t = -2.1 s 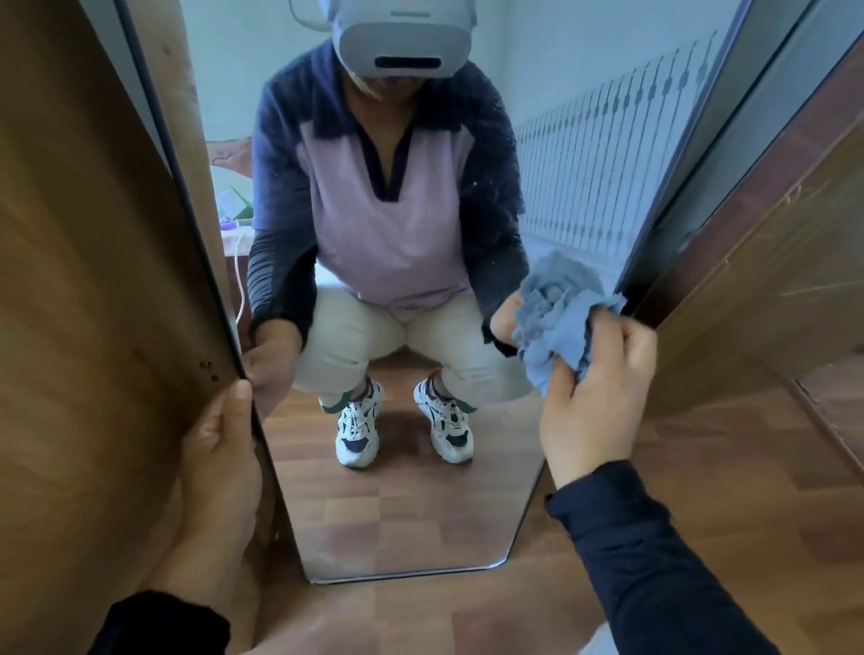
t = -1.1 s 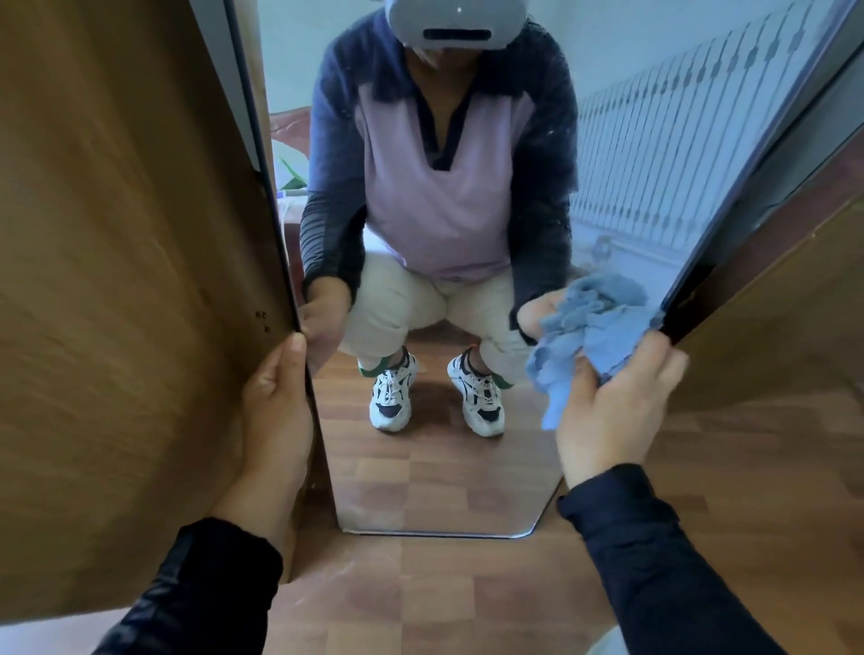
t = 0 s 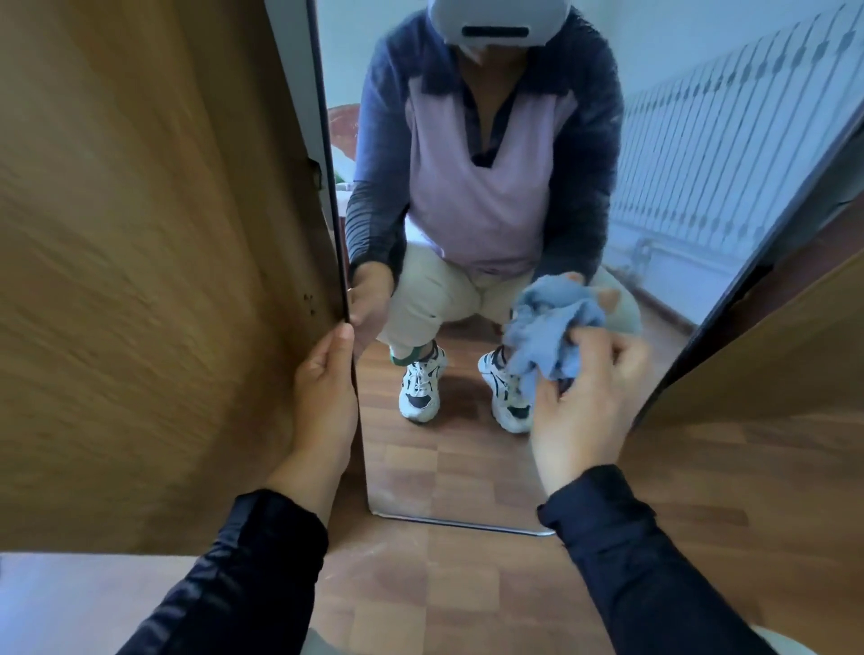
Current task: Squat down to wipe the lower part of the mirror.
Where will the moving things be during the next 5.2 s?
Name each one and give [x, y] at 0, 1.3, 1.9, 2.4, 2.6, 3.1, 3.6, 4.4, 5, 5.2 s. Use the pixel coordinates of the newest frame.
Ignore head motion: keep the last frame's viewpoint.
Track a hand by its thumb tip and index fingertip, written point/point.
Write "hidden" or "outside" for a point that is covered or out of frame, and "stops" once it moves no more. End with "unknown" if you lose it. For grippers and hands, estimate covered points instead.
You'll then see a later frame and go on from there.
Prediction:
black-framed full-length mirror: [527, 209] [520, 218] [510, 224] [506, 244] [514, 241] [511, 249] [512, 284] [508, 293] [492, 302] [492, 295]
blue cleaning cloth: [556, 340] [435, 402] [471, 402] [423, 403] [426, 401] [551, 427] [605, 457] [568, 477] [519, 469] [517, 467]
left hand: [347, 325]/[361, 325] [351, 340]/[370, 340] [347, 350]/[375, 352] [352, 383]/[358, 358] [352, 377]/[370, 376] [353, 373]/[369, 365] [351, 379]/[360, 362] [350, 414]/[354, 393] [357, 423]/[374, 416] [360, 442]/[371, 427]
right hand: [552, 374]/[564, 336] [388, 438]/[374, 430] [423, 430]/[416, 432] [373, 424]/[368, 429] [382, 426]/[375, 431] [516, 450]/[502, 458] [579, 472]/[559, 478] [552, 490]/[525, 490] [507, 497]/[488, 503] [512, 494]/[488, 492]

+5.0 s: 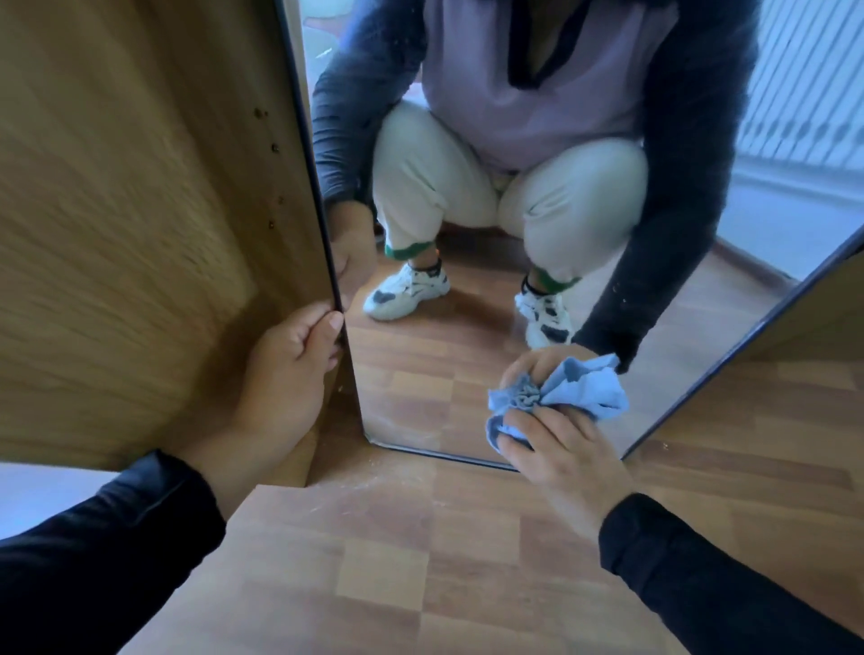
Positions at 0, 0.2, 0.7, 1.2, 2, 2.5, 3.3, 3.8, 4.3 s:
black-framed full-length mirror: [547, 122] [545, 125] [545, 144] [542, 146] [535, 155] [536, 157] [543, 151] [547, 152] [520, 153]
blue cleaning cloth: [560, 396] [559, 391] [558, 402] [514, 416] [459, 412] [395, 399] [400, 403] [447, 415] [473, 419]
left hand: [336, 313]/[357, 301] [343, 345]/[359, 324] [342, 362]/[351, 345] [349, 369]/[364, 361] [352, 361]/[366, 363] [354, 374]/[373, 376] [351, 371]/[361, 382] [348, 376]/[361, 375] [347, 376]/[351, 367]
right hand: [541, 430]/[515, 437] [548, 425]/[515, 422] [550, 432]/[512, 419] [520, 455]/[487, 443] [450, 425]/[437, 430] [385, 434]/[377, 438] [394, 437]/[386, 432] [448, 456]/[436, 442] [479, 462]/[459, 445]

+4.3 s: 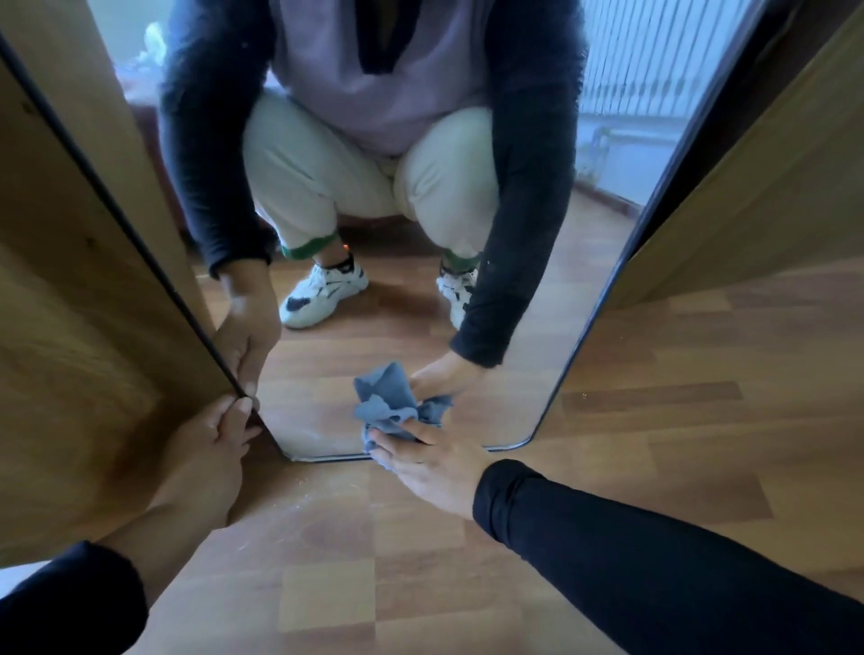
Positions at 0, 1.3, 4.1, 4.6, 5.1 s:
black-framed full-length mirror: [385, 128] [387, 120] outside outside hidden
blue cleaning cloth: [398, 412] [452, 391] outside outside hidden
left hand: [242, 397]/[250, 387] [246, 401]/[259, 391] outside outside unknown
right hand: [410, 454]/[389, 441] [453, 424]/[436, 438] [451, 33]/outside [462, 12]/outside unknown

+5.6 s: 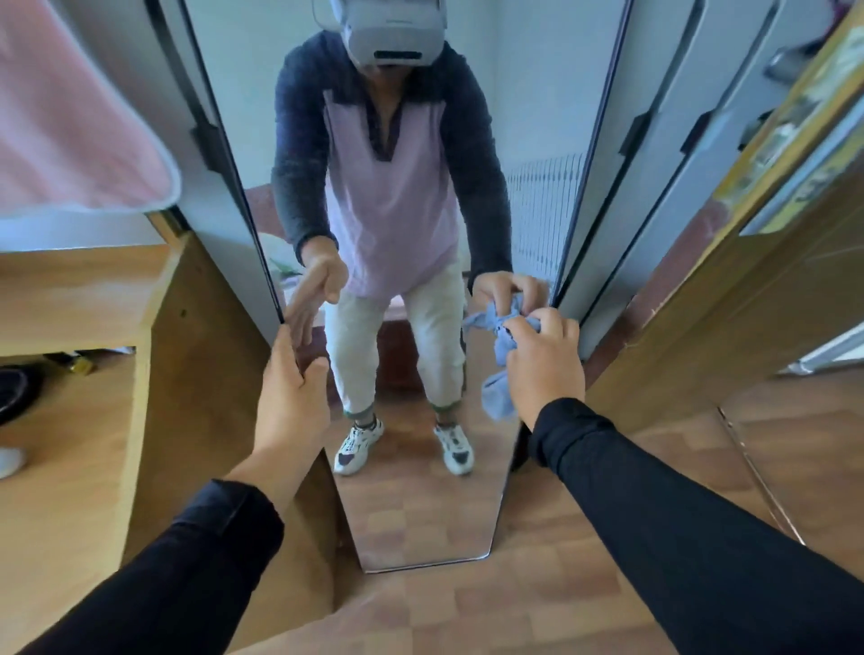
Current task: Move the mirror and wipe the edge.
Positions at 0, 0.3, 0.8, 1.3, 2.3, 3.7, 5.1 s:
black-framed full-length mirror: [412, 243] [422, 197] [422, 129] [404, 105] [429, 84] hidden hidden
blue cleaning cloth: [506, 362] [526, 322] [561, 285] [570, 227] [603, 266] hidden hidden
left hand: [314, 357]/[281, 321] [301, 319]/[269, 288] [272, 277]/[250, 260] [247, 219]/[262, 221] [232, 173]/[256, 167] unknown
right hand: [529, 355]/[508, 331] [555, 287]/[543, 276] [560, 218]/[596, 244] [583, 201]/[603, 175] [634, 215]/[624, 217] unknown

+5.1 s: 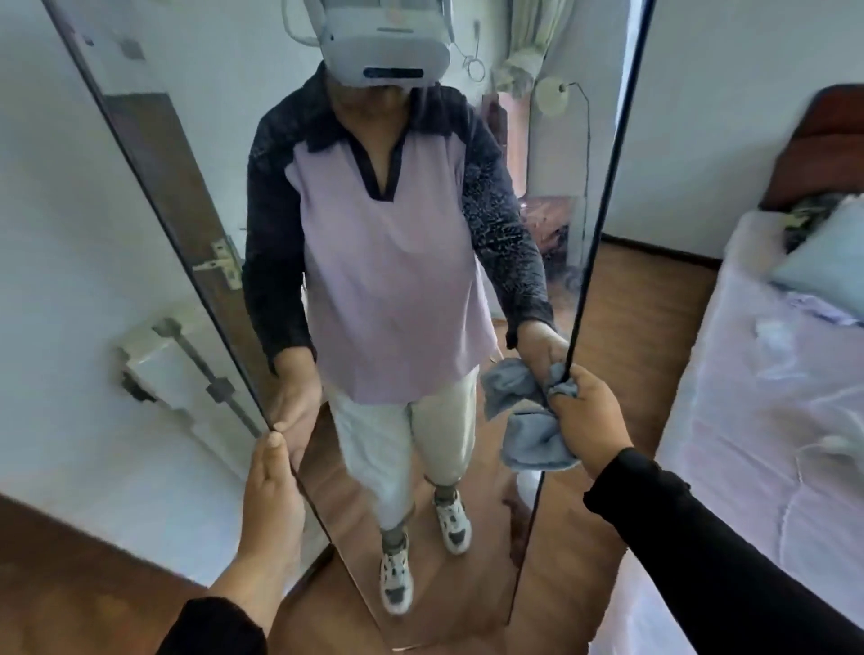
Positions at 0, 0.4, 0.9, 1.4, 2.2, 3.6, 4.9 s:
black-framed full-length mirror: [405, 324] [497, 263] [604, 193] [655, 141] [704, 82] [726, 50] [740, 58]
blue cleaning cloth: [544, 432] [585, 374] [661, 298] [703, 227] [737, 143] [751, 92] [759, 95]
left hand: [272, 430]/[282, 412] [370, 312]/[376, 308] [486, 229]/[486, 232] [552, 171]/[547, 179] [621, 110]/[618, 117] [665, 72]/[661, 80] [687, 74]/[684, 83]
right hand: [558, 398]/[546, 391] [610, 349]/[599, 343] [687, 283]/[678, 268] [728, 211]/[721, 201] [755, 132]/[750, 126] [764, 83]/[760, 79] [770, 87]/[768, 84]

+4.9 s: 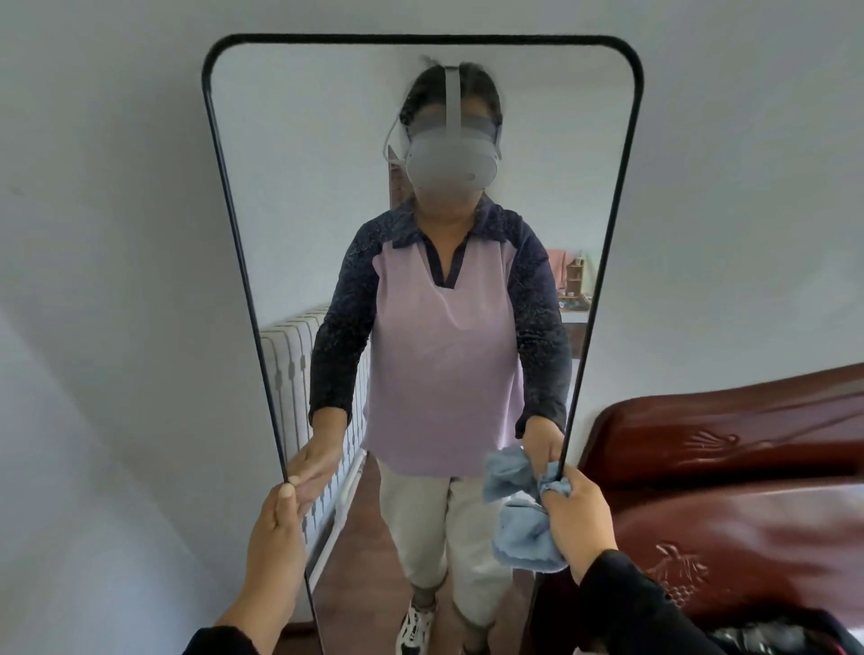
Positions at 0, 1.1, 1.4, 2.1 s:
black-framed full-length mirror: [425, 392] [426, 402] [412, 412] [408, 419]
blue cleaning cloth: [531, 529] [517, 504] [507, 514] [487, 514]
left hand: [284, 481]/[295, 476] [296, 470]/[311, 470] [285, 488]/[299, 483] [286, 500]/[281, 488]
right hand: [547, 493]/[536, 481] [534, 470]/[526, 466] [520, 477]/[512, 472] [504, 484]/[507, 481]

